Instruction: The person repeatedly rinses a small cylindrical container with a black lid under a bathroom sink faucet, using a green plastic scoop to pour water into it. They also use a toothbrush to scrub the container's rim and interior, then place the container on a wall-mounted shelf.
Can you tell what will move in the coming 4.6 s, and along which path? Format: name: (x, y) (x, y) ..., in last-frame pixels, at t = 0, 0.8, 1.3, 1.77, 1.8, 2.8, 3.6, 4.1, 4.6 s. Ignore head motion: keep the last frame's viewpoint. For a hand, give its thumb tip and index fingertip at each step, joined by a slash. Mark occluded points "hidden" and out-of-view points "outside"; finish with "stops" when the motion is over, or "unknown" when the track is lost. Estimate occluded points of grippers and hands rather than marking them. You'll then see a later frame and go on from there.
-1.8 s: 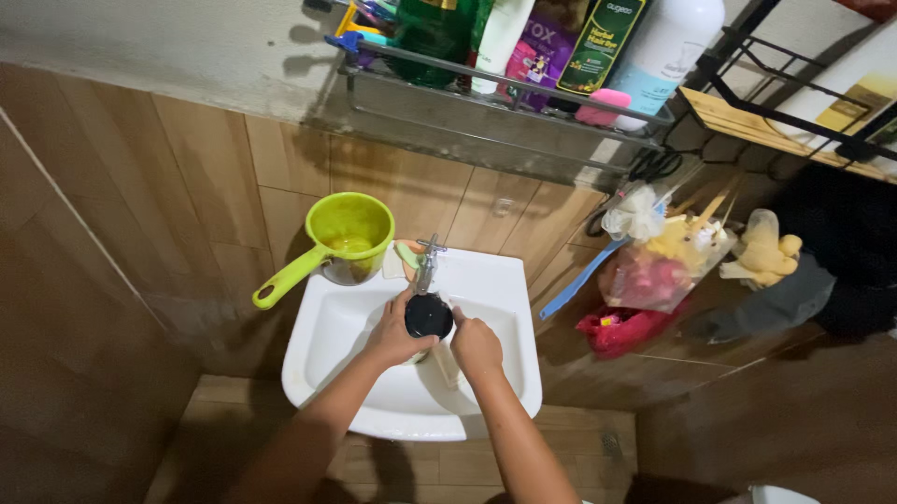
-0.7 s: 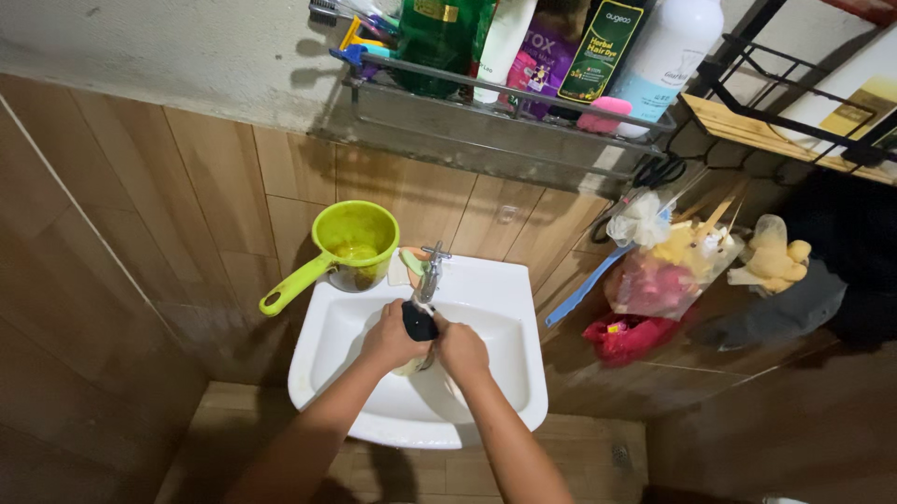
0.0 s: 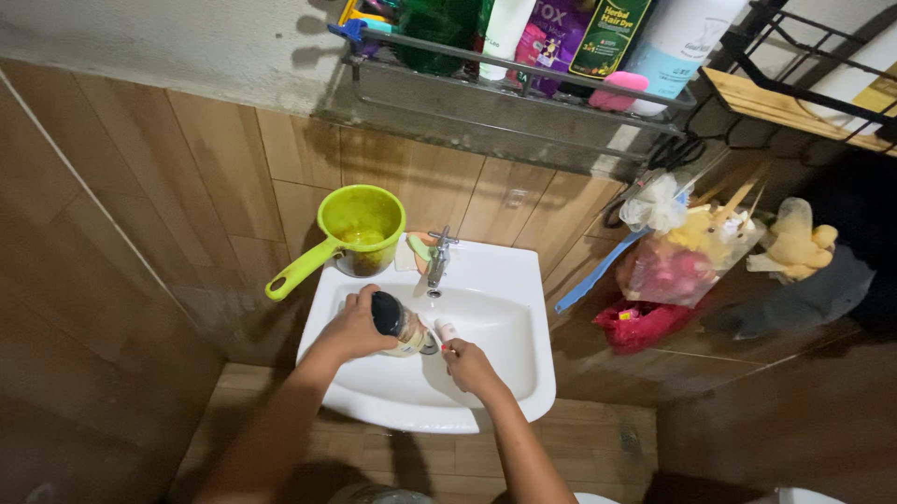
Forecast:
red and white toothbrush: (448, 344) (425, 325) (423, 324) (425, 327) (428, 328) (420, 323) (433, 327) (423, 325) (423, 324)
left hand: (391, 346)/(374, 286) (375, 369)/(367, 310) (378, 369)/(369, 311) (392, 356)/(358, 311) (393, 355)/(357, 312) (394, 354)/(356, 311) (371, 367)/(375, 308) (387, 359)/(366, 301) (388, 355)/(365, 303)
right hand: (446, 352)/(442, 355) (426, 348)/(422, 345) (430, 347)/(427, 344) (434, 348)/(430, 354) (440, 342)/(437, 350) (429, 344)/(426, 344) (441, 339)/(441, 342) (425, 353)/(422, 353) (430, 352)/(426, 344)

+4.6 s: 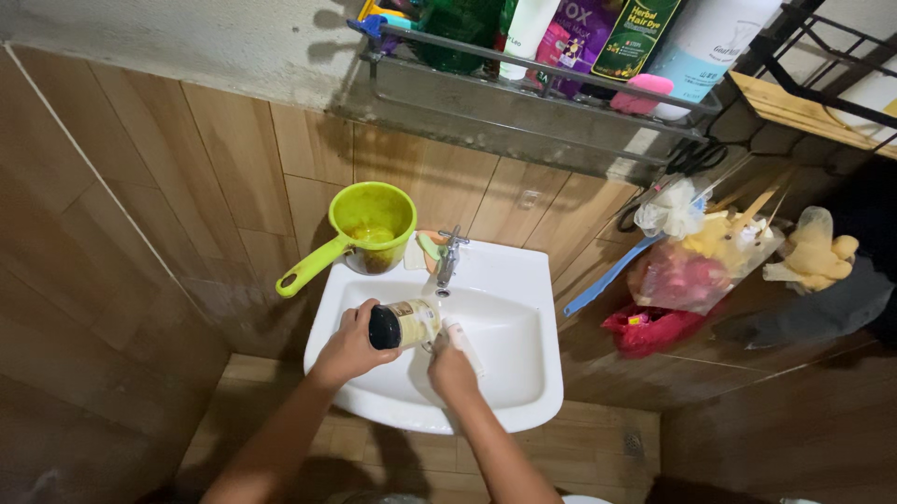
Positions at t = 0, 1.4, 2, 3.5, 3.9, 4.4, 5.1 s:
red and white toothbrush: (432, 323) (425, 327) (411, 335) (436, 323) (432, 327) (440, 328) (439, 329)
right hand: (439, 352)/(434, 343) (434, 342)/(433, 348) (416, 348)/(415, 345) (446, 346)/(444, 341) (445, 347)/(443, 326) (447, 350)/(446, 348) (446, 350)/(445, 350)

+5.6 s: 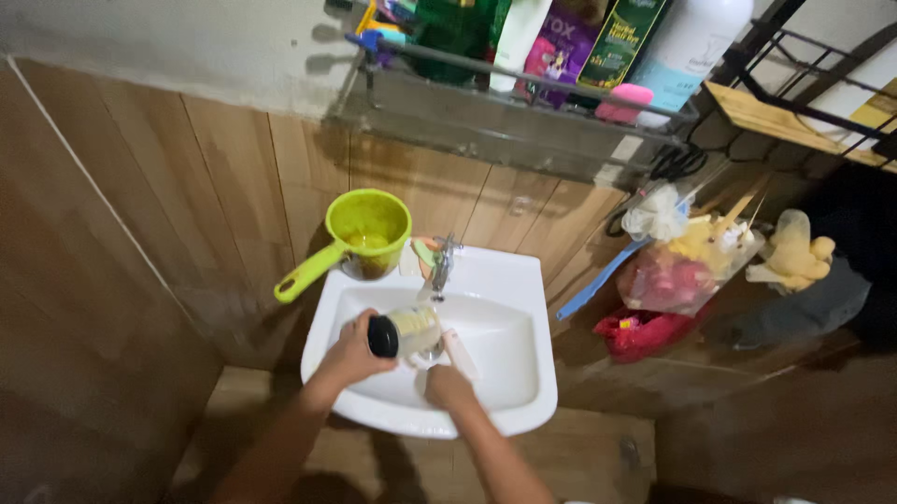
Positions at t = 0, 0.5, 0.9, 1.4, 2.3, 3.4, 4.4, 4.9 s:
red and white toothbrush: (419, 364) (448, 349) (440, 330) (436, 330) (427, 335) (422, 332) (426, 332) (437, 338)
left hand: (396, 365)/(375, 308) (393, 363)/(364, 316) (398, 348)/(367, 299) (400, 356)/(366, 307) (403, 350)/(364, 311) (393, 347)/(364, 301) stops
right hand: (429, 377)/(431, 377) (462, 372)/(461, 374) (448, 355)/(445, 348) (438, 358)/(437, 342) (429, 368)/(429, 355) (429, 349)/(426, 356) (431, 357)/(428, 349) (443, 359)/(440, 359)

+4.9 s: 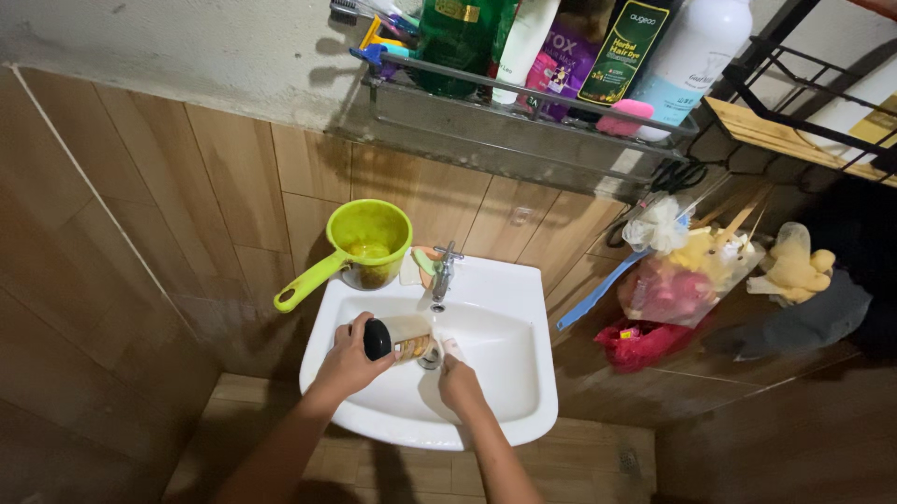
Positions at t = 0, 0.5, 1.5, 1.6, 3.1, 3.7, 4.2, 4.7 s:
clear jar with black lid: (397, 339) (396, 342) (408, 349) (410, 350) (446, 335) stops
green plastic scoop: (364, 246) (364, 246) (364, 246) (364, 246) (302, 277) outside outside outside
red and white toothbrush: (439, 346) (426, 344) (505, 276) (542, 336) stops
left hand: (397, 356)/(368, 313) (396, 369)/(376, 314) (410, 372)/(394, 307) (414, 372)/(399, 308) (273, 477)/(222, 444) outside outside outside
right hand: (445, 366)/(442, 367) (434, 366)/(432, 358) (483, 276)/(483, 266) (471, 270)/(473, 262) (307, 319)/(298, 313) outside outside outside

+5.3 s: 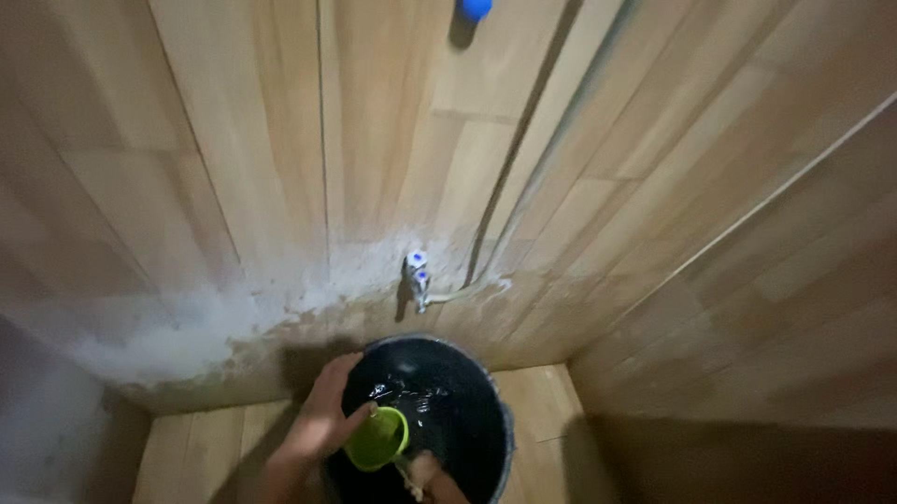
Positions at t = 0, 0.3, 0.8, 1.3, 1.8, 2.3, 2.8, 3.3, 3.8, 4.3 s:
green plastic scoop: (378, 440) (429, 438) outside hidden hidden hidden hidden hidden hidden hidden
left hand: (372, 405)/(355, 354) (432, 405)/(424, 345) (653, 456)/(645, 360) outside outside outside outside outside outside outside
right hand: (387, 450)/(394, 470) (430, 470)/(432, 489) outside unknown

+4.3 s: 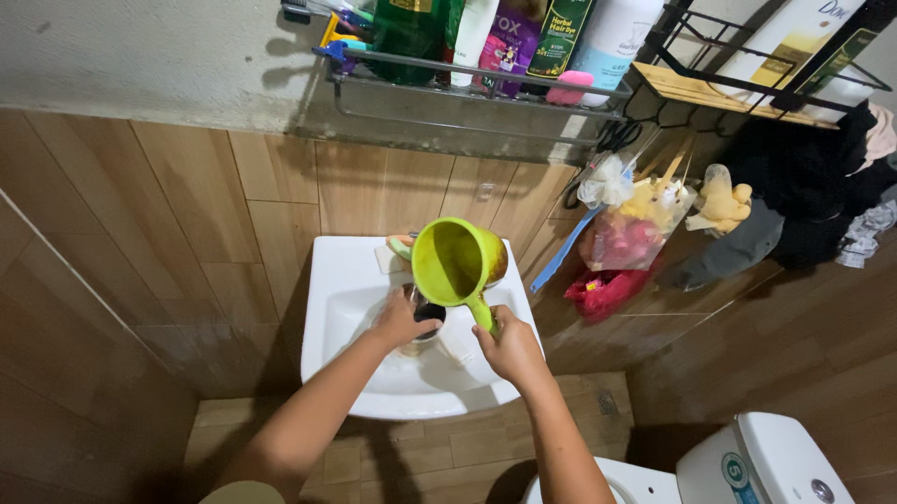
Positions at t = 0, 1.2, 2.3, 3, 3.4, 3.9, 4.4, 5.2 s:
clear jar with black lid: (422, 326) (370, 369) (370, 345) (384, 343) (392, 338) (390, 339) (388, 339) (363, 338)
green plastic scoop: (457, 267) (311, 275) (292, 250) stops
red and white toothbrush: (518, 323) (518, 323) (449, 278) (453, 296) (438, 326) (428, 339) (434, 333) (411, 327)
left hand: (439, 323)/(410, 282) (387, 377)/(376, 331) (382, 363)/(359, 307) (391, 364)/(375, 307) (402, 357)/(386, 301) (403, 356)/(380, 300) (399, 356)/(378, 300) (371, 360)/(348, 301)
right hand: (474, 328)/(488, 316) (341, 312)/(348, 317) (405, 259)/(407, 256) (465, 310)/(465, 305) (459, 338)/(449, 328) (441, 347)/(431, 342) (452, 340)/(445, 336) (415, 330)/(415, 326)

